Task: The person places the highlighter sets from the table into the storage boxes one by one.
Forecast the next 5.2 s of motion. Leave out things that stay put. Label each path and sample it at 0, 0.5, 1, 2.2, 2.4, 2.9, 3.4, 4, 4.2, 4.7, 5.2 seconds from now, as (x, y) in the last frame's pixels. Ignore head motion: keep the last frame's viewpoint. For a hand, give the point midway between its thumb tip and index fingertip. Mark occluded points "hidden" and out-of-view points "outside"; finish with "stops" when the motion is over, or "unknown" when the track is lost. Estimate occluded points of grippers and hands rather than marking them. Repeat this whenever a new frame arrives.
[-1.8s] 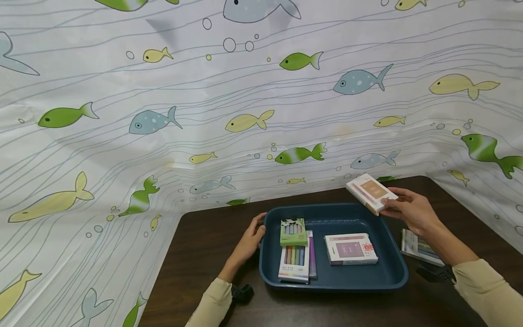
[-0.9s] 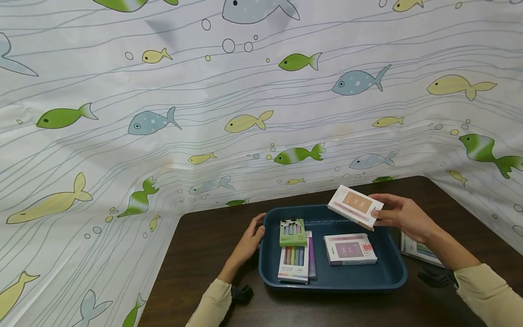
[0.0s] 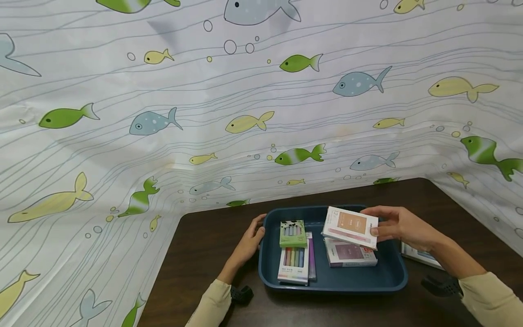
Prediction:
white and peach highlighter box: (351, 226) (350, 240) (353, 253) (350, 262) (359, 269) (366, 277) stops
white box of rainbow highlighters: (419, 254) (419, 254) (419, 254) (419, 254) (419, 254) (419, 254) (419, 254) (428, 251) stops
right hand: (366, 223) (363, 233) (363, 245) (361, 245) (366, 235) (383, 225) (409, 237) (437, 244) (443, 249) (446, 256) (445, 256)

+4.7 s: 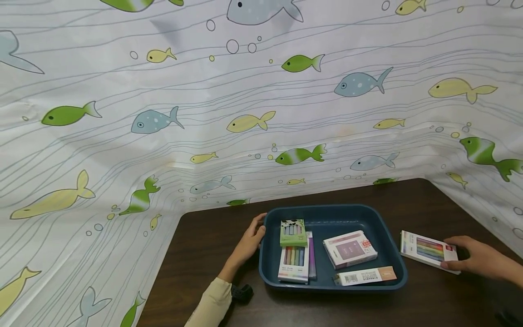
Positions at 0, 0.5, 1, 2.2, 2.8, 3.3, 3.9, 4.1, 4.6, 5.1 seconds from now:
white box of rainbow highlighters: (430, 251) (431, 252) (429, 250) (419, 244) (412, 223) (413, 216) (411, 214) (409, 214) (405, 216) (394, 220)
right hand: (445, 256) (444, 256) (445, 254) (442, 243) (434, 223) (437, 217) (435, 214) (433, 213) (424, 216) (414, 218)

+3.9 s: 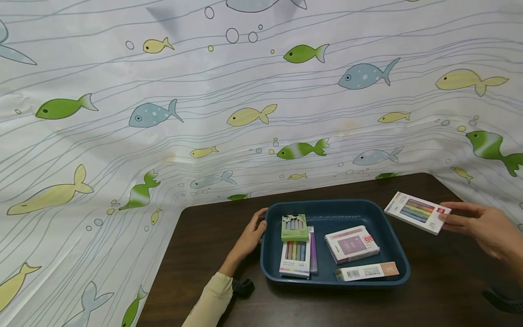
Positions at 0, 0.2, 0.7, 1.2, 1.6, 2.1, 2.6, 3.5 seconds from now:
white box of rainbow highlighters: (417, 212) (414, 211) (409, 213) (397, 217) (387, 218) (372, 220) (355, 223) (347, 226)
right hand: (439, 211) (437, 209) (428, 212) (418, 214) (408, 213) (392, 214) (371, 214) (362, 213)

